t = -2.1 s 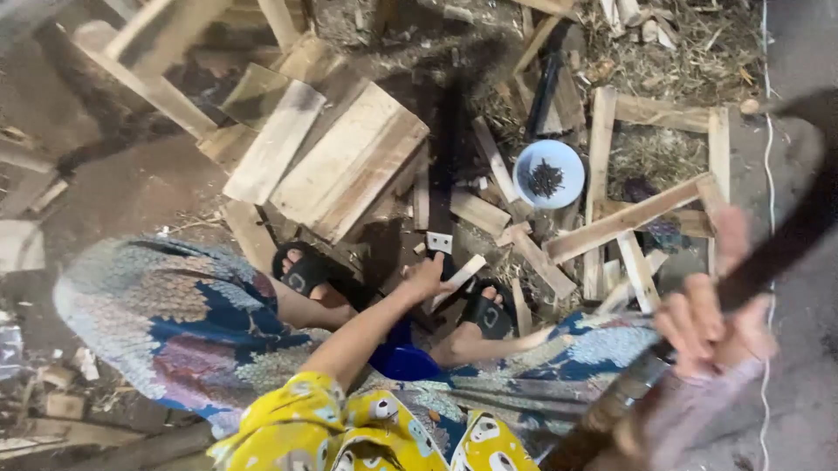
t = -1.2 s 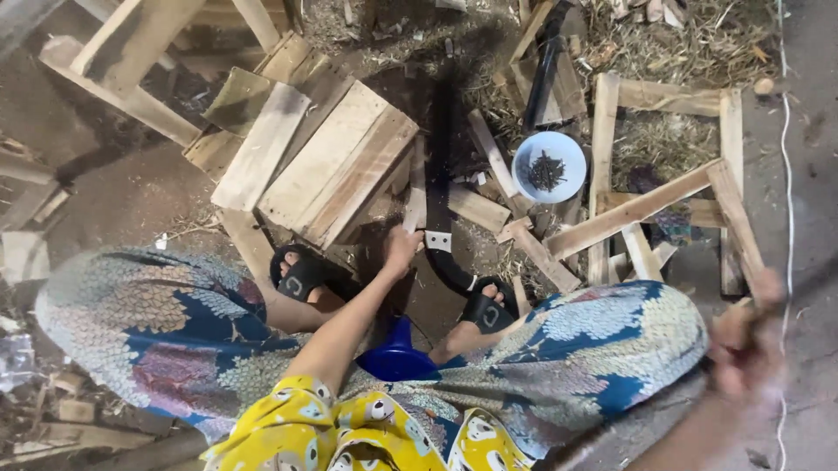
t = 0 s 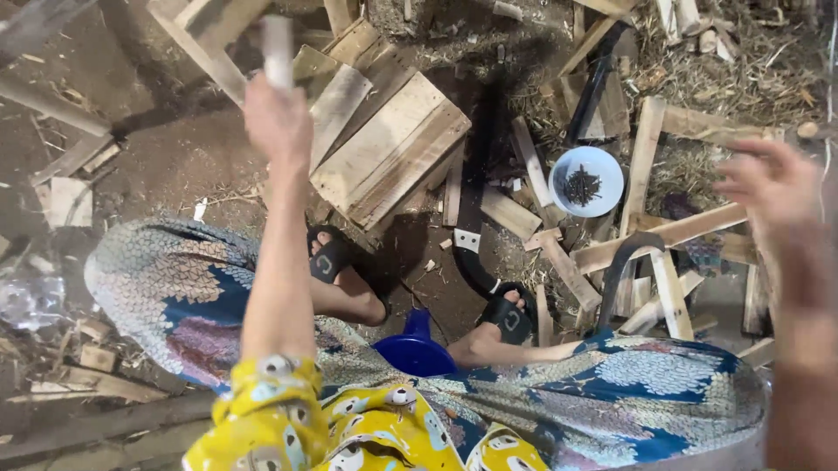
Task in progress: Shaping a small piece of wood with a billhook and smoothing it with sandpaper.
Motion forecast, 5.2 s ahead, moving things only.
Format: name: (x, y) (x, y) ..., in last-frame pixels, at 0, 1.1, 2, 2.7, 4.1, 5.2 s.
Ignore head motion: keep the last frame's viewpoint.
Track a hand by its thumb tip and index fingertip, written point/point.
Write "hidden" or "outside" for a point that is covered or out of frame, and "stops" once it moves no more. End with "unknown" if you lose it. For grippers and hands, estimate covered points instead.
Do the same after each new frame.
flat pale wooden slat: (337, 111) (337, 111) (335, 110) (544, 143) (541, 122) (521, 124)
short pale wooden dowel: (278, 63) (404, 131) (375, 162) stops
reddish-brown sandpaper piece: (314, 68) (473, 175) (536, 148) (525, 187) (597, 67) (541, 117)
left hand: (290, 93)/(275, 84) (413, 152)/(403, 132) (343, 147)/(303, 123) (456, 101)/(495, 162) (483, 76)/(506, 140) (484, 86)/(487, 127)
right hand: (737, 164)/(730, 144) (488, 174)/(495, 181) (538, 161)/(534, 169) (535, 179)/(521, 157) (579, 108)/(551, 75) (537, 177)/(536, 119)

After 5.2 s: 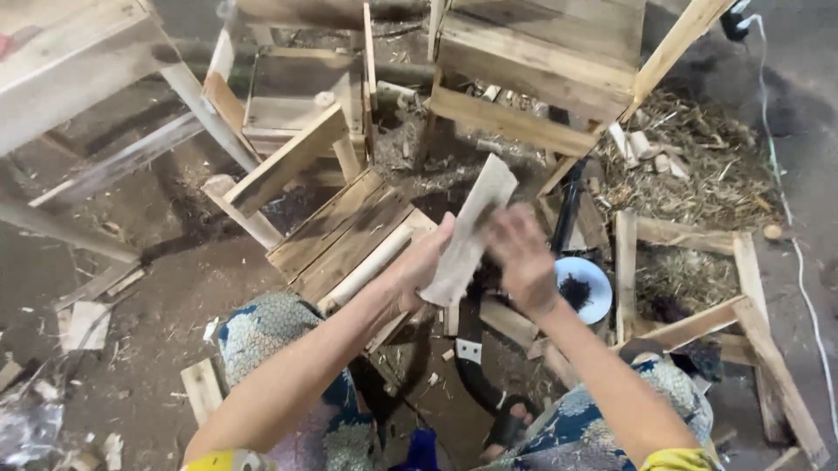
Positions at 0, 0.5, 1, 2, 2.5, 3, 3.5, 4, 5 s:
flat pale wooden slat: (469, 230) (470, 221) (476, 242) (494, 260) (464, 230) (456, 242) (438, 237) (466, 236) (381, 229)
reddish-brown sandpaper piece: (491, 225) (447, 270) (505, 211) (561, 193) (488, 249) (486, 202) (457, 223) (470, 220) (415, 236)
left hand: (450, 204)/(458, 234) (448, 208)/(457, 235) (456, 220)/(473, 256) (468, 243)/(496, 255) (460, 229)/(455, 224) (447, 233)/(446, 227) (432, 228)/(423, 212) (446, 271)/(442, 248) (383, 193)/(376, 159)
right hand: (499, 271)/(491, 226) (479, 268)/(465, 251) (505, 232)/(500, 209) (559, 220)/(556, 188) (500, 264)/(487, 241) (487, 234)/(488, 215) (469, 253)/(458, 242) (488, 228)/(484, 230) (523, 217)/(517, 191)

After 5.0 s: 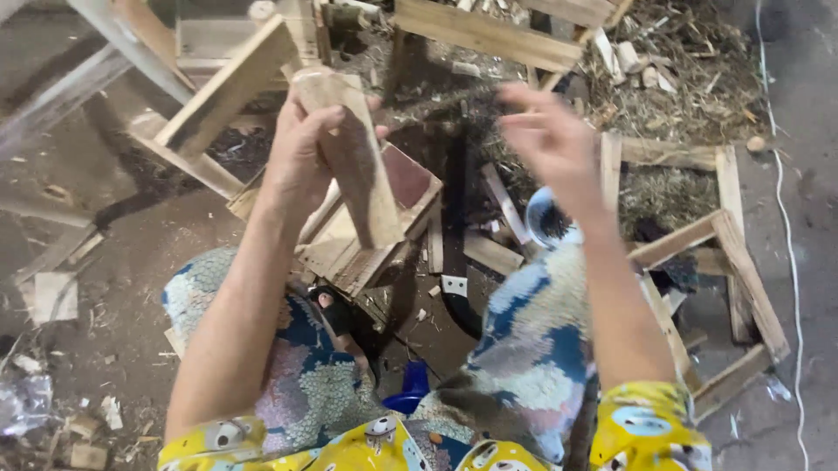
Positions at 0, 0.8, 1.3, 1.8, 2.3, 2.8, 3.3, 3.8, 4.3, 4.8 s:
billhook with curved blade and long handle: hidden (619, 319) (523, 262) (424, 247) (423, 244) (420, 245) (445, 244) (454, 251) (466, 242) (492, 255)
flat pale wooden slat: (351, 157) (397, 207) (413, 228) (394, 207) (397, 206) (387, 196) (404, 206) (422, 182) (421, 181) (439, 176)
left hand: (347, 111)/(336, 73) (406, 182)/(406, 158) (420, 211)/(428, 187) (406, 205)/(415, 192) (406, 196)/(409, 197) (400, 190)/(391, 198) (419, 197)/(410, 195) (428, 196)/(427, 184) (445, 194)/(437, 191) (441, 207)/(426, 220)
right hand: (510, 133)/(504, 102) (608, 320)/(628, 308) (580, 243)/(522, 194) (466, 214)/(413, 210) (456, 214)/(422, 183) (435, 196)/(417, 166) (462, 203)/(443, 162) (475, 171)/(456, 214) (449, 213)/(451, 174) (470, 215)/(475, 237)

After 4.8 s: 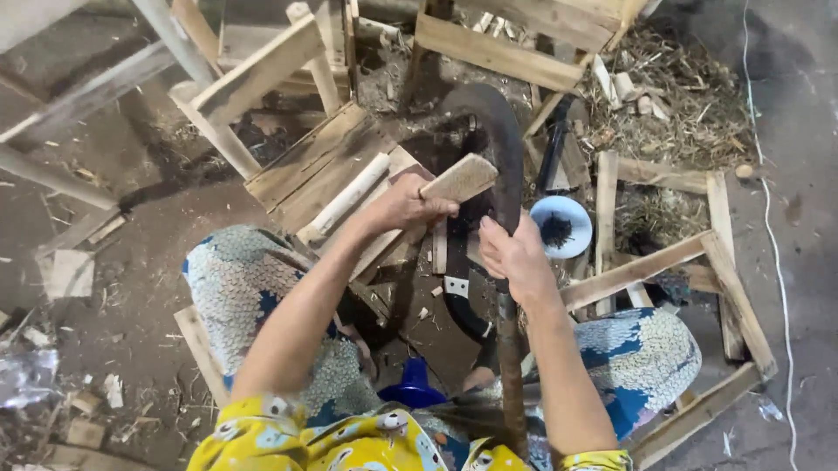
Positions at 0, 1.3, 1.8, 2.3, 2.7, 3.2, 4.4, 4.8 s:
billhook with curved blade and long handle: (504, 249) (461, 258) (481, 258) (459, 330) (481, 294) (452, 277) (466, 277) (471, 278)
flat pale wooden slat: (456, 183) (422, 201) (412, 237) (425, 247) (403, 250) (385, 254) (393, 259) (398, 253)
left hand: (456, 212)/(441, 223) (430, 207)/(437, 212) (442, 205)/(442, 194) (453, 219)/(449, 206) (416, 218)/(411, 206) (398, 225)/(395, 210) (409, 230)/(399, 225) (414, 225)/(414, 216)
right hand: (484, 217)/(488, 237) (437, 225)/(452, 224) (464, 217)/(475, 184) (437, 284)/(452, 268) (468, 261)/(470, 251) (447, 260)/(442, 236) (462, 250)/(449, 256) (469, 250)/(457, 255)

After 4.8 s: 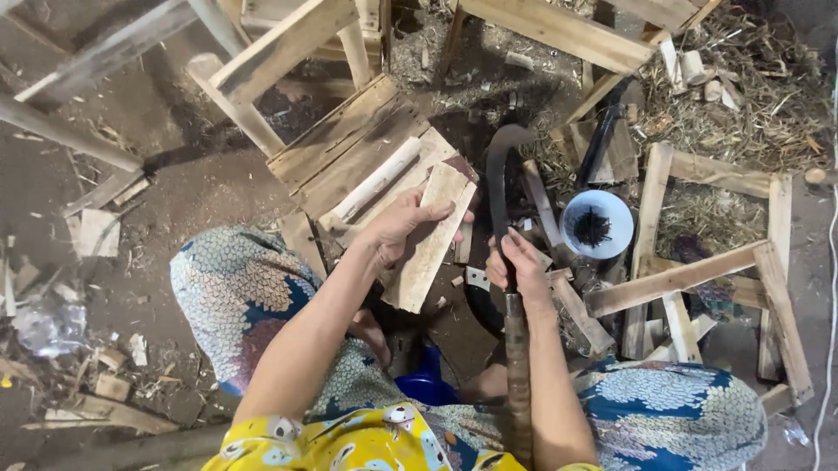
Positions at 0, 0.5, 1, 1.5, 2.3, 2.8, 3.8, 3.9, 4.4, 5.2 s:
billhook with curved blade and long handle: (507, 268) (519, 273) (507, 267) (512, 276) (488, 283) (478, 281) (468, 284) stops
flat pale wooden slat: (429, 237) (425, 241) (428, 240) (416, 245) (404, 245) (412, 247) (444, 269) (446, 268) (427, 260) (433, 259)
left hand: (450, 208)/(449, 196) (456, 222)/(464, 205) (464, 223)/(471, 206) (444, 208)/(444, 199) (422, 206)/(415, 192) (440, 207)/(429, 185) (486, 227)/(492, 191) (491, 237)/(493, 188) (470, 218)/(481, 189) (442, 184)/(481, 207)
right hand: (507, 237)/(493, 242) (515, 239)/(503, 243) (505, 248)/(495, 253) (509, 250)/(496, 259) (482, 255)/(473, 263) (477, 262)/(470, 266) (497, 222)/(494, 225) (499, 223)/(498, 226) (549, 222)/(541, 225) (567, 215)/(567, 215)

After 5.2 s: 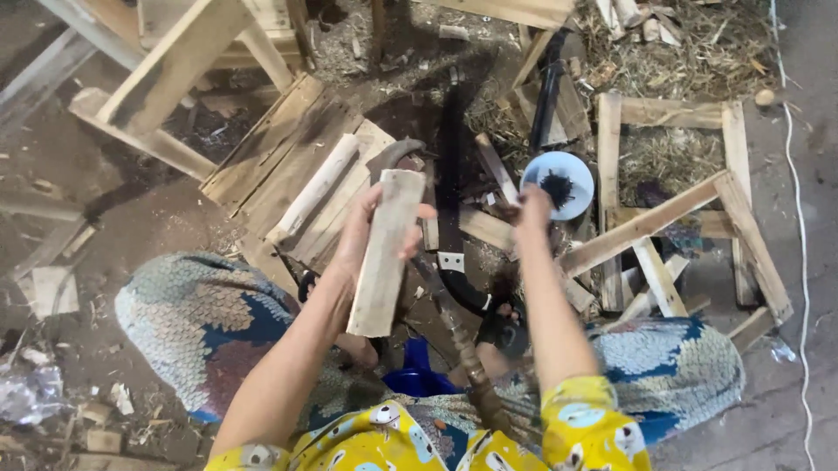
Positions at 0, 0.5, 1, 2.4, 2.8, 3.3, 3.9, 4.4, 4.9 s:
billhook with curved blade and long handle: (429, 277) (429, 277) (444, 257) hidden hidden hidden hidden hidden (589, 288)
flat pale wooden slat: (386, 253) (382, 247) (349, 189) (304, 200) (310, 199) (304, 167) (344, 200) (354, 206) (308, 177)
reddish-brown sandpaper piece: (410, 165) (410, 165) (410, 165) (410, 165) (410, 165) (404, 150) (468, 191) (477, 207) hidden
left hand: (380, 176)/(426, 193) (390, 188)/(409, 197) (367, 186)/(368, 176) (258, 177)/(256, 172) (186, 162)/(270, 105) (274, 151)/(251, 124) (317, 164)/(302, 141) (401, 183)/(384, 168) (351, 167)/(343, 165)
right hand: (526, 188)/(526, 188) (416, 201)/(421, 174) (417, 208)/(429, 171) unknown

